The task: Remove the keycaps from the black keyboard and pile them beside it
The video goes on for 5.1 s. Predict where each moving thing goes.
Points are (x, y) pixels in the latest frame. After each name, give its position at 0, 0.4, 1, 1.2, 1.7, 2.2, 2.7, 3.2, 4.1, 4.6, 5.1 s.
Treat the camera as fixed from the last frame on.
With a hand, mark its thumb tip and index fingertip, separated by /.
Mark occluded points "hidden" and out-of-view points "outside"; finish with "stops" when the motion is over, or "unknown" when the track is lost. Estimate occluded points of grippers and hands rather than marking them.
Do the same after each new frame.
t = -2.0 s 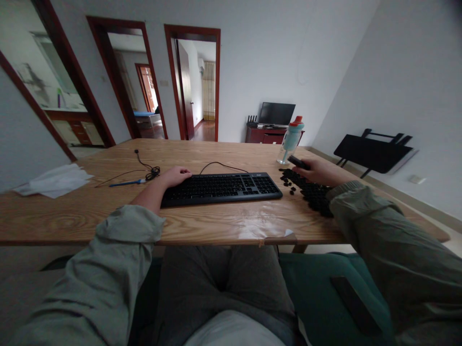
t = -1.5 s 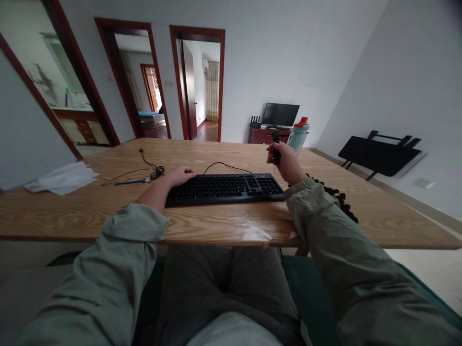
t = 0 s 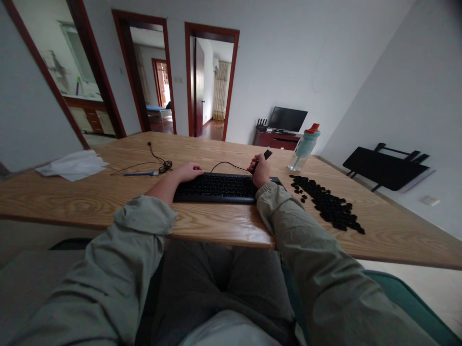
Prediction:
black-handled keycap puller: (263, 159) (263, 156) (252, 155) (243, 157) (239, 153) (254, 180) (289, 173) (311, 187) (257, 159) stops
right hand: (256, 154)/(256, 160) (257, 152)/(254, 160) (243, 151)/(245, 159) (233, 155)/(239, 160) (229, 155)/(235, 160) (248, 186)/(253, 187) (284, 183)/(283, 182) (308, 194)/(313, 196) (250, 153)/(249, 156) (252, 151)/(250, 156) (247, 153)/(245, 159)

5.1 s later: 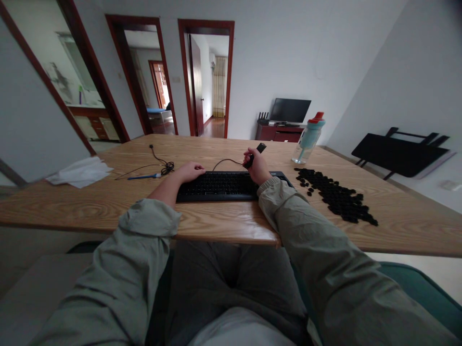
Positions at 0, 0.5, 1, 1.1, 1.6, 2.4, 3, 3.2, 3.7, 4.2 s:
black-handled keycap puller: (256, 153) (255, 154) (260, 152) (262, 154) (258, 154) (250, 149) (230, 154) (254, 138) (247, 162) (242, 168)
right hand: (249, 149)/(247, 155) (246, 153)/(246, 158) (253, 150)/(252, 157) (255, 150)/(254, 156) (250, 150)/(250, 157) (242, 146)/(244, 157) (222, 156)/(229, 161) (241, 141)/(245, 148) (242, 168)/(247, 168) (238, 174)/(245, 171)

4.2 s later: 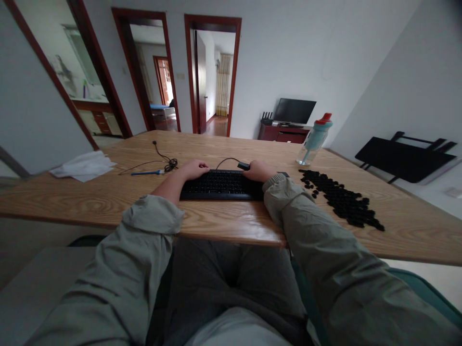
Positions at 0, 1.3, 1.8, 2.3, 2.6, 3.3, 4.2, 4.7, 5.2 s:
black-handled keycap puller: (245, 167) (270, 158) (285, 156) (303, 153) (317, 151) (254, 149) (255, 154) (257, 151) (258, 155)
right hand: (241, 173)/(249, 171) (270, 170)/(268, 168) unknown

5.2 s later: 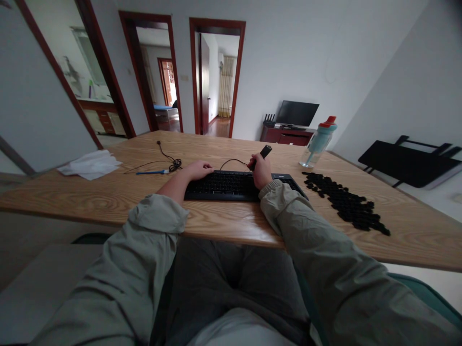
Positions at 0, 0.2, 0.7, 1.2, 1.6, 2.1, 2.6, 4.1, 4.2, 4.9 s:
black-handled keycap puller: (262, 156) (259, 154) (257, 154) (269, 157) (268, 156) (266, 157) (260, 154) (245, 148) (252, 144) (250, 175)
right hand: (252, 155)/(253, 159) (250, 153)/(252, 158) (247, 154)/(248, 159) (261, 154)/(262, 158) (264, 149)/(263, 158) (263, 149)/(262, 157) (254, 147)/(255, 158) (235, 151)/(241, 155) (241, 148)/(246, 153) (252, 180)/(249, 179)

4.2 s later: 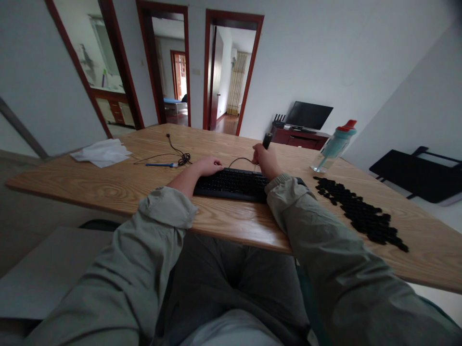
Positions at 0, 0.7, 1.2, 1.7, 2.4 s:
black-handled keycap puller: (266, 143) (260, 175) (317, 183) (297, 170) (269, 152)
right hand: (253, 146)/(258, 152) (261, 181)/(259, 179) (309, 191)/(314, 192) unknown

